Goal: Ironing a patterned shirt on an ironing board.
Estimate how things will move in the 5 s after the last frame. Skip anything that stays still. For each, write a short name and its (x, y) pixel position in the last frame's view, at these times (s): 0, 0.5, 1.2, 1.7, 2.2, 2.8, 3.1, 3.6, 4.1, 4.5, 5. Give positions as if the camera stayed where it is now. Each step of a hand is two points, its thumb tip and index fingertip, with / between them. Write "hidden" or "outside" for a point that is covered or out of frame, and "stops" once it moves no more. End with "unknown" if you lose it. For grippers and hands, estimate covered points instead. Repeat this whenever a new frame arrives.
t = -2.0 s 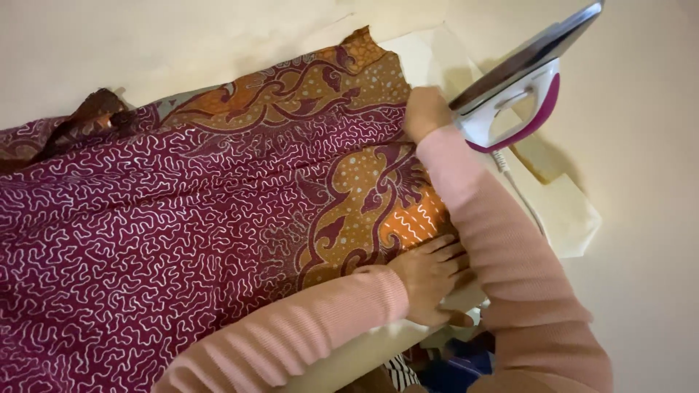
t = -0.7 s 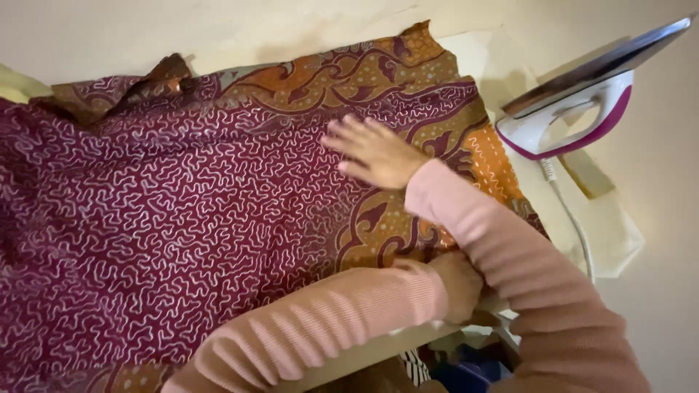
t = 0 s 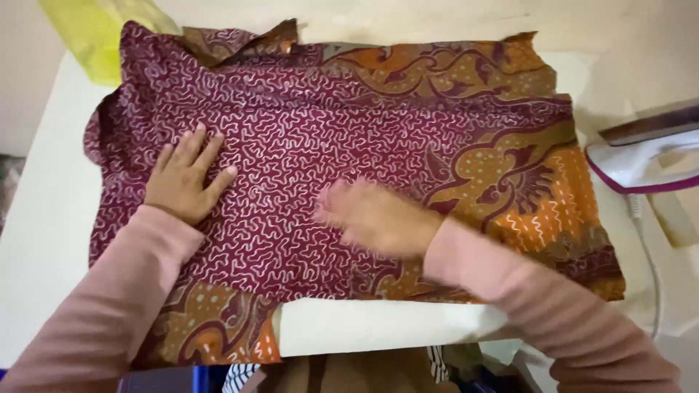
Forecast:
left hand: (239, 175)/(227, 138) (278, 238)/(270, 236) (276, 297)/(293, 290) (273, 305)/(292, 286) (269, 307)/(283, 304) (300, 254)/(290, 253) (291, 241)/(285, 247) (294, 245)/(276, 241) (246, 211)/(231, 213) (265, 198)/(246, 191) (257, 180)/(244, 181)
right hand: (337, 236)/(316, 215) (329, 301)/(345, 286) (321, 292)/(329, 296) (319, 301)/(329, 305) (324, 311)/(323, 310) (322, 307)/(325, 318) (322, 307)/(325, 317) (329, 316)/(289, 295) (327, 316)/(289, 302) stops

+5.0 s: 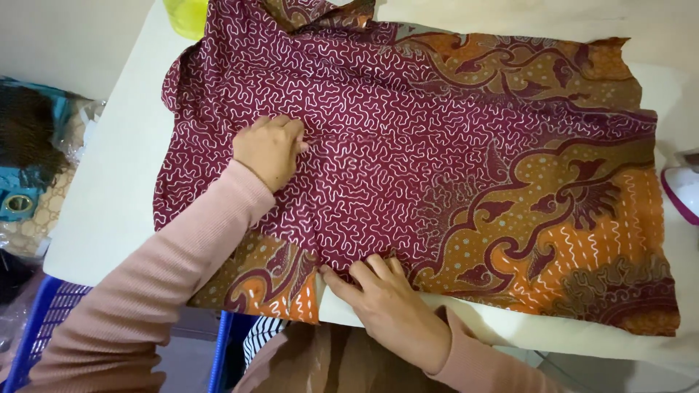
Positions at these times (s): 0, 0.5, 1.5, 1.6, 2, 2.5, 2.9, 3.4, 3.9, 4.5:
left hand: (309, 143)/(296, 142) (227, 122)/(208, 120) (174, 174)/(160, 188) (167, 173)/(154, 186) (281, 232)/(265, 211) (319, 287)/(343, 267) (321, 297)/(351, 265) (430, 267)/(428, 251) (434, 246)/(440, 240) (444, 251)/(447, 243)
right hand: (363, 292)/(324, 270) (360, 295)/(325, 273) (363, 304)/(323, 279) (363, 303)/(323, 279) (352, 318)/(323, 296) (465, 299)/(460, 285) (489, 297)/(483, 294) (486, 298)/(475, 285) (486, 302)/(472, 287) (482, 302)/(468, 289)

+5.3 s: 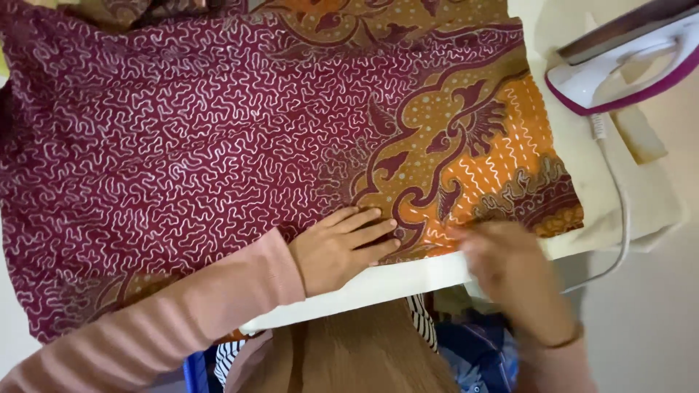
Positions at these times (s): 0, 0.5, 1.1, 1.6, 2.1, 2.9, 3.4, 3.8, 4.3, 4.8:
maroon and orange patterned shirt: (278, 147) (282, 151) (282, 159) (280, 141) (287, 132) (285, 139) (283, 142) (287, 134) (283, 141) (282, 143)
left hand: (375, 262)/(397, 244) (374, 253)/(393, 215) (364, 185)/(363, 141) (346, 215)/(354, 171) (321, 271)/(348, 239) (305, 248)/(324, 207) (309, 273)/(319, 204) (273, 207)/(272, 162) (214, 168)/(205, 132) (211, 162)/(191, 125)
right hand: (474, 257)/(473, 261) (446, 238)/(432, 225) (402, 286)/(369, 281) (424, 154)/(411, 132) (341, 166)/(310, 132) (266, 90)/(240, 58) (244, 62)/(252, 62) (237, 107)/(237, 96) (267, 272)/(243, 257) (268, 241)/(246, 193)

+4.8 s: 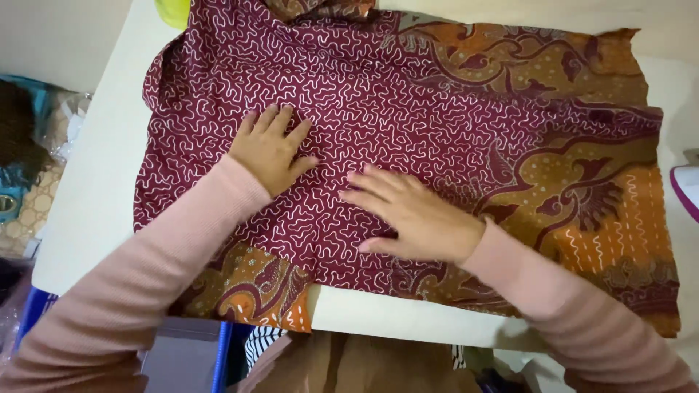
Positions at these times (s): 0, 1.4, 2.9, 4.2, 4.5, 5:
maroon and orange patterned shirt: (391, 164) (392, 160) (400, 173) (386, 163) (389, 166) (407, 167)
left hand: (319, 160)/(311, 122) (344, 240)/(352, 190) (146, 170)/(134, 186) (155, 214)/(138, 208) (144, 240)/(129, 230) (212, 205)/(175, 178)
right hand: (356, 251)/(345, 199) (344, 278)/(343, 276) (353, 298)/(343, 278) (184, 191)/(165, 152) (181, 191)/(164, 153) (221, 188)/(202, 153)

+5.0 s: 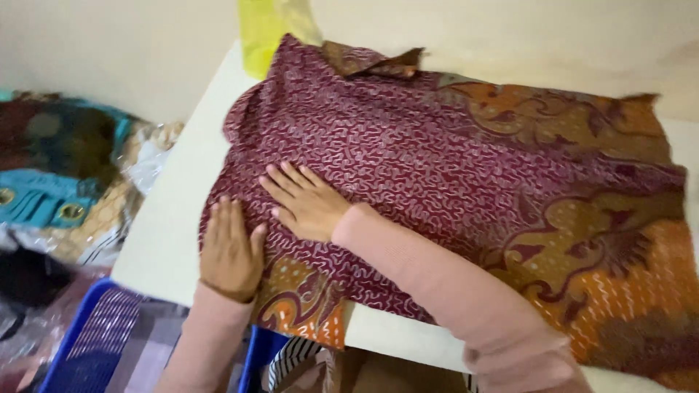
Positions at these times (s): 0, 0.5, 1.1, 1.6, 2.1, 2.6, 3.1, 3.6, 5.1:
maroon and orange patterned shirt: (442, 202) (443, 193) (444, 195) (465, 192) stops
yellow spray bottle: (260, 29) (260, 29) (260, 29) (260, 29) (260, 29) (260, 29) (282, 16) (231, 9) (233, 181)
left hand: (264, 226)/(236, 201) (266, 222)/(241, 195) (267, 215)/(256, 192) (282, 223)/(274, 208) unknown
right hand: (274, 212)/(260, 181) (556, 187)/(558, 160) (550, 255)/(565, 221) (665, 279)/(654, 274) (680, 310)/outside (679, 315)/outside (669, 313)/outside (682, 283)/(694, 283) (697, 277)/(696, 281)

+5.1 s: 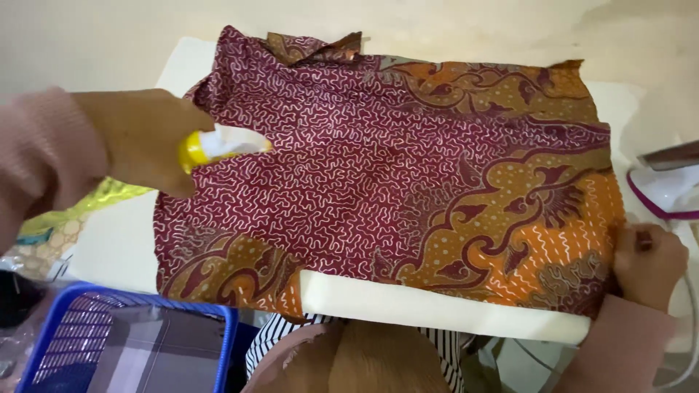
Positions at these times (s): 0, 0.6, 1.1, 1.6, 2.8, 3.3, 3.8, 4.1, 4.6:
maroon and orange patterned shirt: (388, 175) (388, 175) (388, 175) (388, 175) (366, 170) (362, 174) stops
yellow spray bottle: (142, 175) (173, 106) (173, 1) (198, 38) stops
white and magenta iron: (668, 186) (668, 186) (668, 186) (668, 186) (261, 212) (240, 204) (231, 204) (224, 187) (230, 176)
left hand: (193, 195)/(193, 162) (213, 105)/(218, 63) outside outside (157, 259)/(159, 264) (161, 266)/(164, 274) stops
right hand: (625, 225)/(625, 230) (633, 224)/(629, 235) (631, 225)/(627, 231) (668, 252)/outside (212, 211)/(266, 191) (184, 191)/(241, 183) (177, 197)/(230, 185) (171, 176)/(222, 174) (174, 158)/(224, 158)

